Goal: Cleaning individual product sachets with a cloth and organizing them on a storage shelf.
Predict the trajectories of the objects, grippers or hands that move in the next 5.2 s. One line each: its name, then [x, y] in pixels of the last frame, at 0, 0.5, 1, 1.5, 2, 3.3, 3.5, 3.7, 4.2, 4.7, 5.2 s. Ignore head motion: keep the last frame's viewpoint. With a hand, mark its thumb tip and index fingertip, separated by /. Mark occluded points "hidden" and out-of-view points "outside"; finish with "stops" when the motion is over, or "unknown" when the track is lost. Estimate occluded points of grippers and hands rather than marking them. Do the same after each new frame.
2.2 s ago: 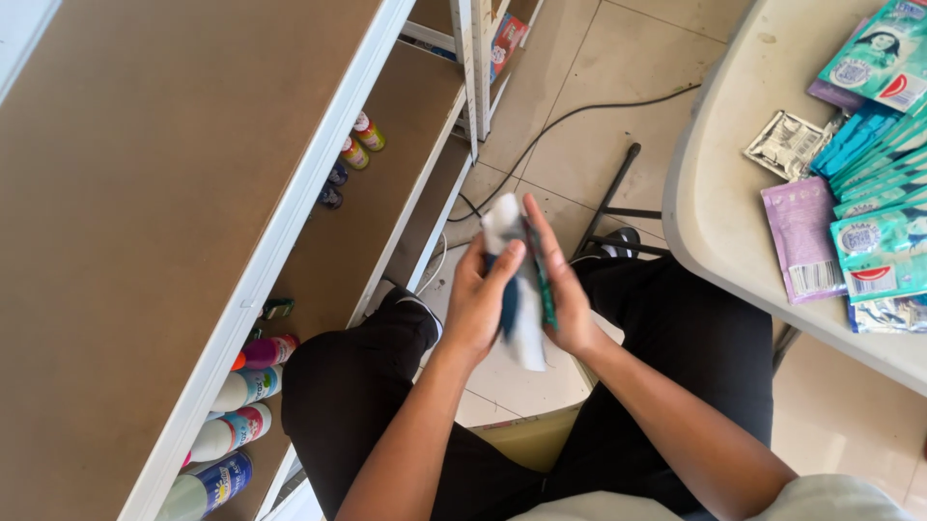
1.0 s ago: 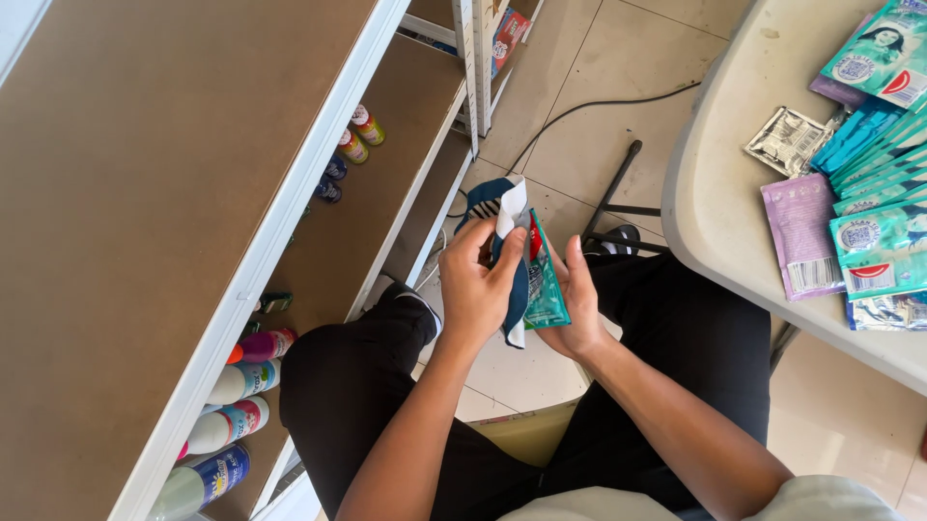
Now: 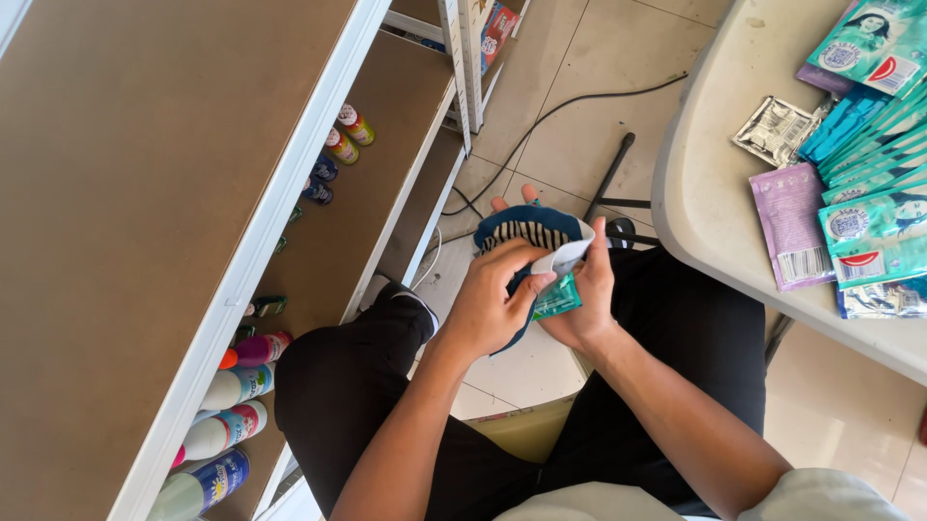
blue and white cloth with striped patch: [533, 243] [534, 243] [544, 254] [543, 263] [530, 243] [502, 228] [484, 223] [509, 257] [485, 237] [514, 247] [526, 259]
teal Colgate toothpaste sachet: [555, 287] [554, 287] [547, 273] [531, 220] [556, 257] [547, 267] [537, 269] [549, 268] [540, 272] [552, 267] [547, 256]
left hand: [550, 266]/[554, 261] [546, 272]/[556, 265] [556, 292]/[564, 280] [546, 302]/[555, 286] [543, 293]/[550, 272] [526, 250]/[522, 243] [508, 237]/[499, 241] [526, 255]/[514, 265] [503, 234]/[495, 246] [533, 246]/[519, 255] [554, 281]/[538, 288]
right hand: [613, 213]/[524, 198] [603, 216]/[523, 187] [607, 218]/[524, 190] [626, 214]/[529, 183] [636, 211]/[538, 175] [608, 242]/[523, 216] [590, 252]/[520, 217] [597, 242]/[518, 200] [593, 248]/[520, 205] [588, 234]/[519, 215] [605, 233]/[528, 188]

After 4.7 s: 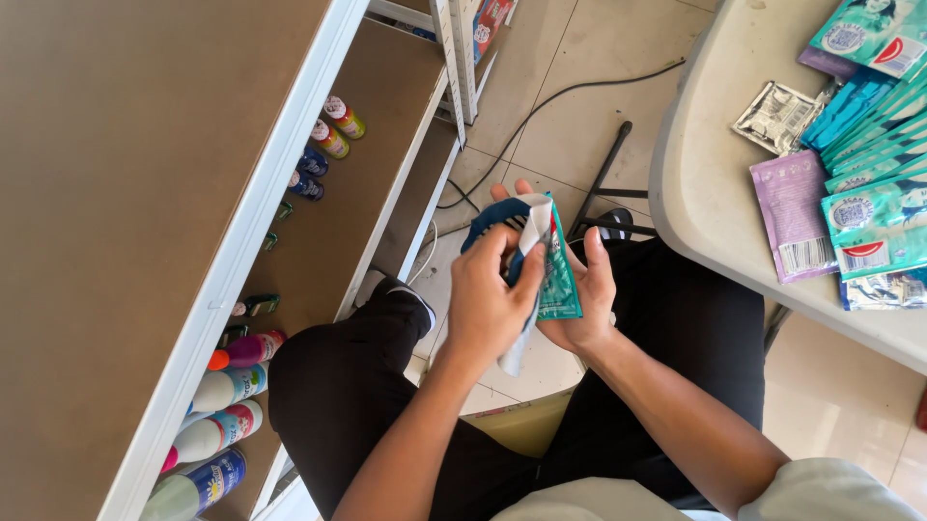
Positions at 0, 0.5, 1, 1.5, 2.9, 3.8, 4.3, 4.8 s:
blue and white cloth with striped patch: [517, 243] [530, 256] [530, 246] [545, 259] [497, 186] [506, 233] [527, 238] [537, 221]
teal Colgate toothpaste sachet: [556, 263] [551, 253] [555, 297] [546, 264] [539, 270] [550, 270] [564, 254] [570, 258]
left hand: [537, 242]/[522, 252] [559, 278]/[543, 286] [561, 274]/[558, 269] [565, 291]/[571, 281] [516, 214]/[518, 202] [518, 218]/[515, 209] [551, 245]/[540, 227] [560, 226]/[551, 217]
right hand: [594, 230]/[523, 210] [612, 229]/[532, 182] [599, 238]/[518, 217] [623, 223]/[530, 187] [566, 250]/[523, 233] [548, 277]/[528, 199] [582, 253]/[549, 216] [608, 232]/[550, 201]

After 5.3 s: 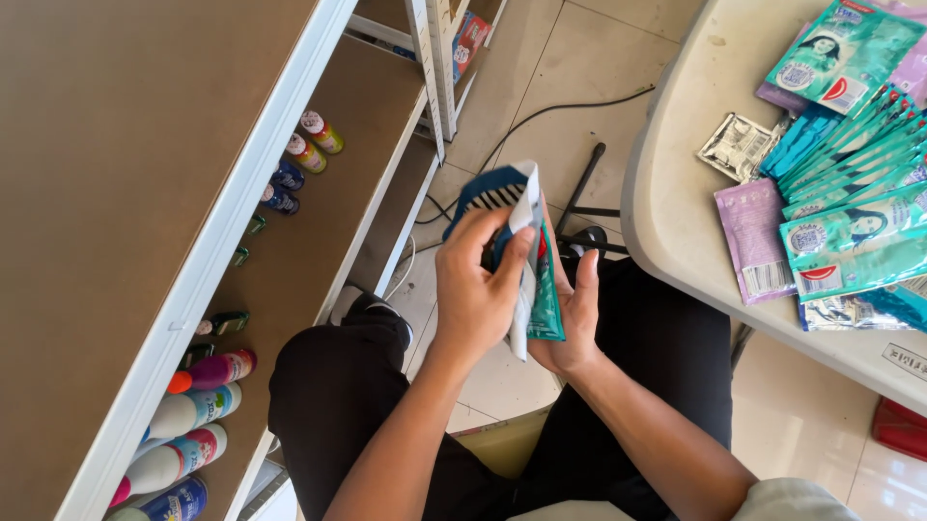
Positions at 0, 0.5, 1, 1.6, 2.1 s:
blue and white cloth with striped patch: [504, 220] [541, 249] [539, 252] [515, 231] [449, 215]
teal Colgate toothpaste sachet: [543, 285] [560, 288] [561, 258] [547, 284] [532, 286]
left hand: [533, 232]/[529, 222] [561, 284]/[566, 271] [543, 299]/[554, 286] [524, 266]/[534, 251] [451, 221]/[448, 208]
right hand: [602, 253]/[534, 209] [623, 233]/[548, 185] [645, 230]/[558, 179] [597, 244]/[524, 237] [553, 254]/[513, 238]

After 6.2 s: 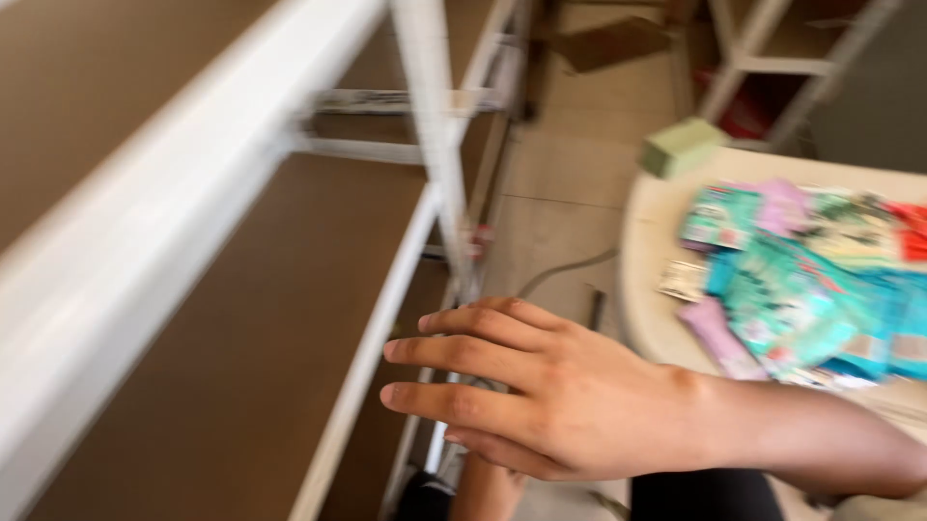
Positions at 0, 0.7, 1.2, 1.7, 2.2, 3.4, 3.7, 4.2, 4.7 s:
blue and white cloth with striped patch: hidden [515, 469] [512, 483] [521, 475] [538, 423] [506, 397] [516, 393] stops
teal Colgate toothpaste sachet: [808, 318] [808, 318] outside outside [604, 461] [552, 411] [560, 408] [562, 410] [555, 413]
right hand: [448, 436]/[390, 396] [868, 380]/outside [864, 388]/outside [889, 381]/outside [597, 438]/[588, 401] [554, 409]/[542, 393] [558, 406]/[545, 391] [564, 407]/[549, 388] [559, 413]/[542, 394]

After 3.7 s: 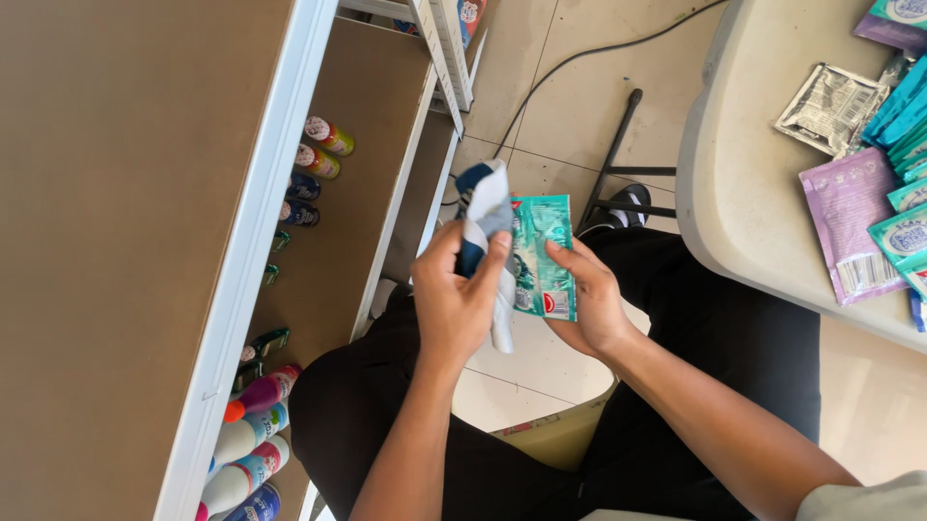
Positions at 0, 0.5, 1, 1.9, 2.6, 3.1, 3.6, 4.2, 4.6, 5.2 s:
blue and white cloth with striped patch: [487, 234] [490, 234] [485, 229] [476, 242] [487, 238] [514, 252] [529, 228] [514, 220] [526, 225] [544, 248]
teal Colgate toothpaste sachet: [540, 258] [543, 261] [533, 264] [533, 256] [527, 253] [537, 242] [538, 233] [541, 238] [545, 232] [549, 215]
left hand: [503, 236]/[492, 248] [508, 237]/[499, 241] [500, 237]/[495, 230] [494, 231]/[480, 220] [509, 225]/[500, 236] [531, 249]/[519, 258] [533, 259]/[532, 251] [505, 268]/[524, 243] [512, 271]/[536, 253] [513, 293]/[544, 274]
right hand: [548, 249]/[535, 229] [556, 249]/[540, 225] [549, 256]/[531, 232] [557, 274]/[518, 220] [557, 267]/[516, 239] [568, 255]/[537, 239] [581, 239]/[545, 224] [580, 224]/[542, 221] [587, 215]/[557, 227] [592, 211]/[556, 218]

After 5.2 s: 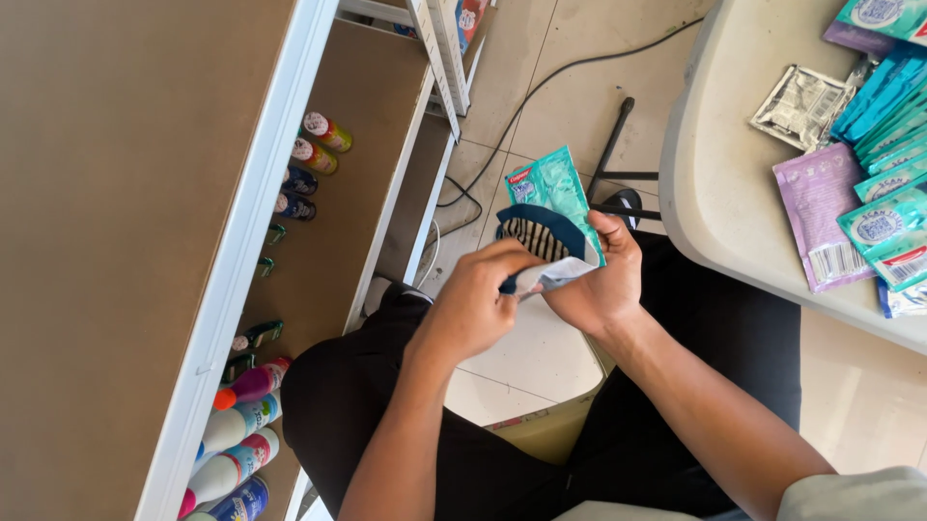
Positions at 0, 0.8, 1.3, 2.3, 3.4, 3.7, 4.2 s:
blue and white cloth with striped patch: [546, 246] [549, 241] [527, 220] [506, 204] [480, 190] [479, 194] [493, 261]
teal Colgate toothpaste sachet: [555, 207] [520, 194] [546, 278] [538, 265] [527, 264] [529, 265] [531, 253]
left hand: [515, 290]/[545, 272] [551, 275]/[576, 269] [528, 252]/[549, 243] [504, 243]/[526, 225] [490, 229]/[497, 213] [493, 238]/[491, 217] [510, 234]/[499, 234]
right hand: [593, 210]/[559, 217] [593, 218]/[535, 228] [608, 214]/[520, 231] [596, 224]/[508, 213] [552, 267]/[510, 243] [557, 263]/[512, 247] [555, 271]/[515, 236]

